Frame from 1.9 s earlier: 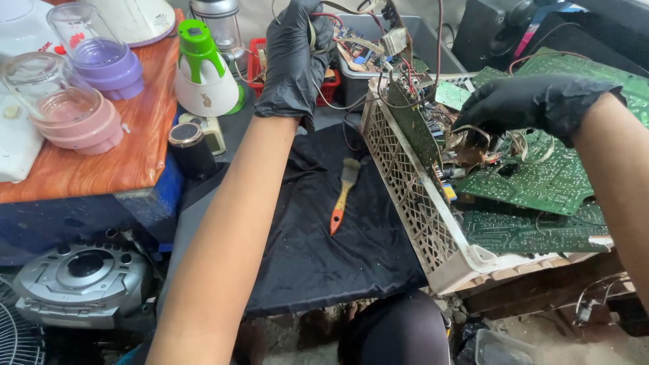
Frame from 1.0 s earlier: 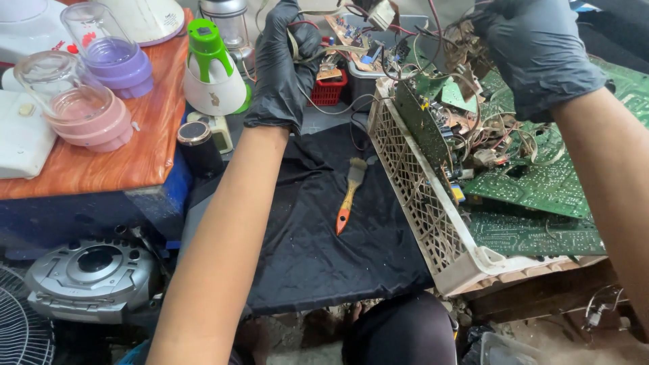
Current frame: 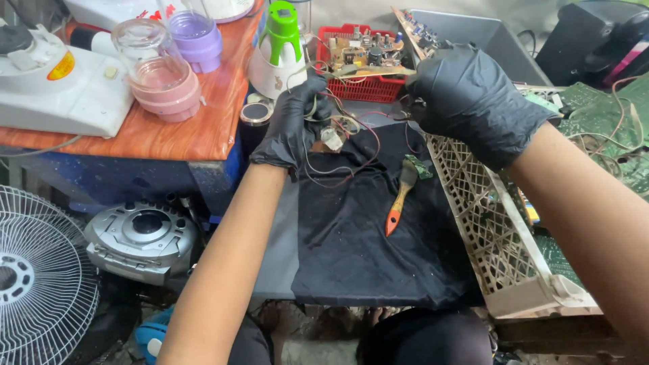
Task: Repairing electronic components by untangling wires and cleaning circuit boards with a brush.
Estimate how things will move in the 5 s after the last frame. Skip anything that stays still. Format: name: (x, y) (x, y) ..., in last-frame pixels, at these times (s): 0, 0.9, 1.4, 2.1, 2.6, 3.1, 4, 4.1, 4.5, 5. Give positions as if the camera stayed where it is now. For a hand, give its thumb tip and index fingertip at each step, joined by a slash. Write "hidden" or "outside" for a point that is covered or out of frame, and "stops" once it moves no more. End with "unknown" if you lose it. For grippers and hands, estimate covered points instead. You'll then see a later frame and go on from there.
small brown circuit board with attached wires: (331, 139) (338, 164) (349, 158) (354, 174) (352, 168) (356, 169) (333, 178) (333, 178) (336, 177) (327, 173)
long red wire: (390, 115) (386, 109) (417, 89) (446, 99) (457, 98) (412, 123) (512, 74) (519, 69) (483, 99) (479, 81)
left hand: (324, 82)/(312, 89) (349, 126)/(350, 123) (367, 158)/(371, 140) (360, 151)/(366, 145) (361, 145)/(356, 137) (346, 136)/(339, 162) (326, 125)/(314, 158) (327, 126)/(310, 155) (332, 125)/(318, 156) (310, 123)/(309, 143)
right hand: (407, 102)/(405, 98) (414, 90)/(441, 92) (508, 53)/(516, 46) (518, 60)/(580, 73) (391, 145)/(385, 144) (445, 112)/(429, 105) (527, 44)/(513, 68) (516, 38)/(514, 34) (473, 54)/(465, 57) (350, 156)/(351, 142)

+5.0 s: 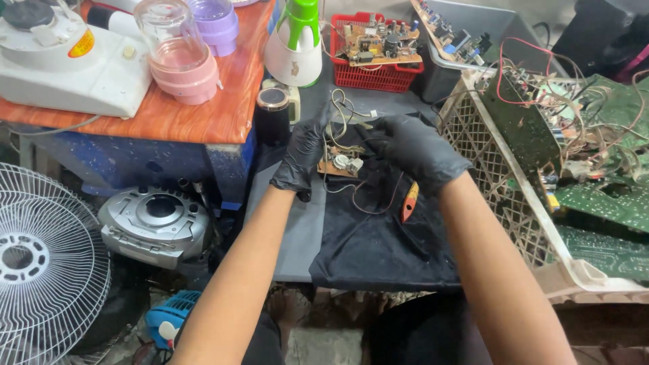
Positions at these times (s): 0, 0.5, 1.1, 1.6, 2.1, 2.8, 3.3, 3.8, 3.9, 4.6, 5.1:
small brown circuit board with attached wires: (342, 162) (359, 149) (349, 159) (357, 159) (371, 147) (402, 125) (390, 124) (374, 130) (374, 130) (371, 135) (371, 142)
left hand: (326, 112)/(324, 132) (317, 115)/(321, 128) (333, 116)/(325, 129) (334, 115)/(336, 120) (341, 111)/(337, 103) (344, 130)/(336, 109) (361, 127)/(357, 136) (358, 140)/(351, 147) (355, 138)/(346, 146) (348, 137)/(338, 143) (356, 156)/(349, 163)
right hand: (365, 146)/(365, 132) (402, 118)/(402, 112) (378, 150)/(384, 146) (357, 176)/(371, 141) (368, 163)/(383, 148) (394, 137)/(412, 135) (399, 146)/(399, 146) (384, 158)/(385, 158) (383, 160)/(384, 155) (368, 171)/(375, 156) (369, 145)/(376, 154)

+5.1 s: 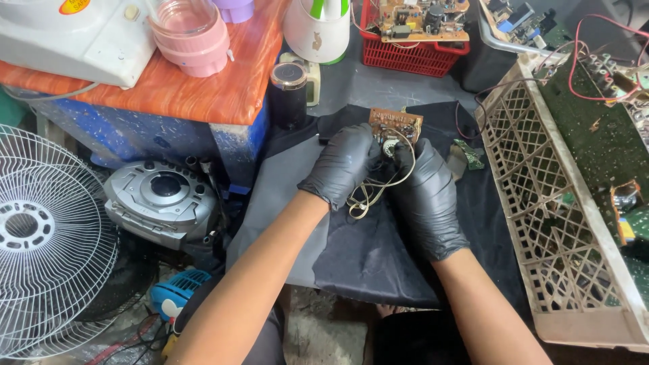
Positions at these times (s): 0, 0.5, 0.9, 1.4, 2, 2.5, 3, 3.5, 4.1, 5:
left hand: (376, 147)/(368, 154) (384, 146)/(372, 146) (375, 145)/(368, 142) (378, 140)/(366, 143) (378, 138)/(367, 139) (381, 140)/(368, 135) (422, 167)/(406, 107) (397, 167)/(401, 136) (398, 157)/(400, 150) (411, 171)/(412, 163)
right hand: (392, 138)/(400, 149) (396, 137)/(403, 148) (396, 154)/(399, 148) (388, 167)/(400, 157) (392, 163)/(398, 150) (400, 158)/(402, 143) (416, 145)/(412, 136) (395, 159)/(405, 138) (434, 141)/(431, 122) (420, 137)/(422, 142)

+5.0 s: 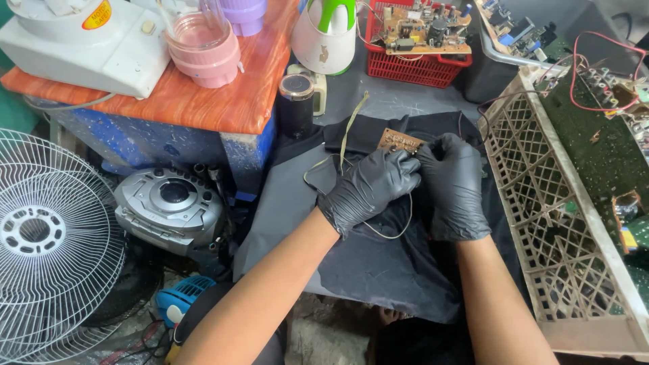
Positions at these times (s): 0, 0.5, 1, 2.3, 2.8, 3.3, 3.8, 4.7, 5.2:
small brown circuit board with attached wires: (400, 146) (397, 152) (395, 151) (388, 123) (404, 145) (402, 143) (411, 147) (400, 137) (389, 125)
paintbrush with orange handle: hidden hidden hidden (477, 143) (472, 138) (459, 146) (462, 146) (458, 144) (455, 153)
left hand: (416, 180)/(417, 172) (414, 175)/(408, 175) (416, 177)/(409, 174) (374, 142)/(386, 156) (400, 179)/(398, 174) (404, 179)/(411, 165) (406, 177)/(409, 165) (426, 181)/(393, 148) (390, 154)/(375, 130)
right hand: (425, 147)/(426, 151) (419, 146)/(423, 152) (416, 145)/(420, 150) (476, 160)/(479, 134) (437, 139)/(445, 138) (432, 142)/(437, 137) (434, 140)/(435, 140) (431, 134)/(434, 132) (434, 141)/(440, 148)

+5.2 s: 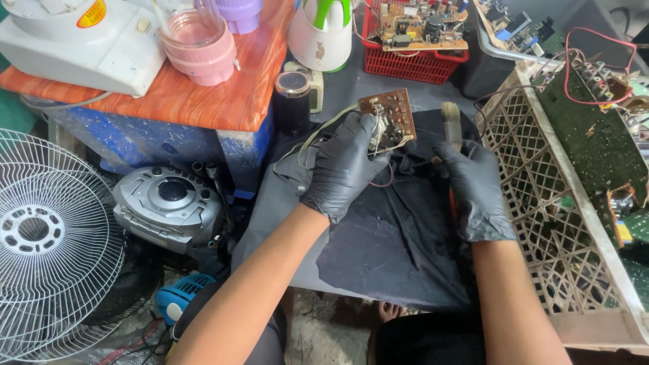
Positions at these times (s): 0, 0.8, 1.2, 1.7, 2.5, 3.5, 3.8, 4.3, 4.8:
small brown circuit board with attached wires: (387, 121) (386, 129) (380, 137) (385, 145) (390, 138) (388, 133) (388, 133) (386, 134) (381, 128)
paintbrush with orange handle: (453, 148) (448, 120) (455, 119) (463, 129) (461, 141) (465, 138) (458, 147) (449, 148) (434, 156)
left hand: (389, 150)/(374, 125) (372, 149)/(364, 128) (369, 127)/(354, 134) (354, 144)/(374, 133) (363, 137)/(383, 127) (352, 136)/(369, 136) (346, 136)/(362, 138) (376, 142)/(367, 120) (375, 139)/(365, 123)
right hand: (432, 136)/(439, 143) (451, 140)/(464, 128) (458, 131)/(483, 114) (473, 125)/(489, 116) (463, 133)/(480, 128) (468, 133)/(486, 130) (457, 143)/(477, 136) (450, 138)/(464, 136) (429, 150)/(436, 141)

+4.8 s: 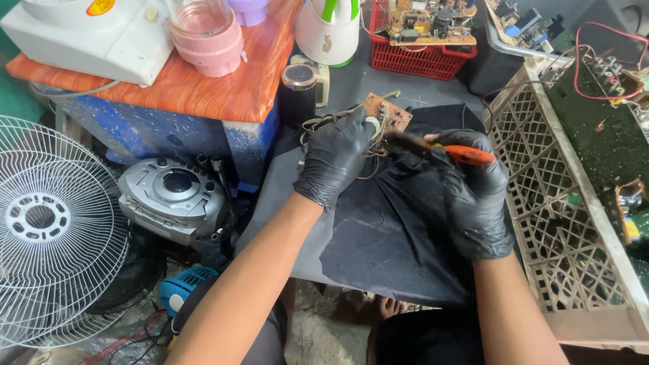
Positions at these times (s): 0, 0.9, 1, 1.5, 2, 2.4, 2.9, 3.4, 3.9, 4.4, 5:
small brown circuit board with attached wires: (385, 123) (385, 127) (387, 125) (392, 128) (395, 129) (397, 128) (396, 124) (388, 117) stops
paintbrush with orange handle: (439, 150) (458, 137) (451, 141) (456, 144) (446, 148) (460, 145) (443, 150) (438, 149) (422, 151) (421, 153) (431, 147)
left hand: (380, 134)/(369, 118) (378, 139)/(375, 127) (378, 138)/(376, 126) (384, 135)/(380, 124) (381, 135)/(377, 125) (365, 126)/(373, 137) (385, 134)/(377, 111) (377, 131)/(373, 111) (385, 123)/(371, 111) (379, 125)/(368, 114) (384, 122)/(373, 111)
right hand: (433, 145)/(441, 135) (458, 129)/(464, 125) (447, 133)/(456, 128) (454, 130)/(464, 132) (442, 135)/(451, 137) (462, 136)/(473, 136) (442, 135)/(448, 142) (440, 139)/(439, 140) (422, 141)/(420, 140) (418, 144)/(416, 145) (436, 136)/(433, 140)

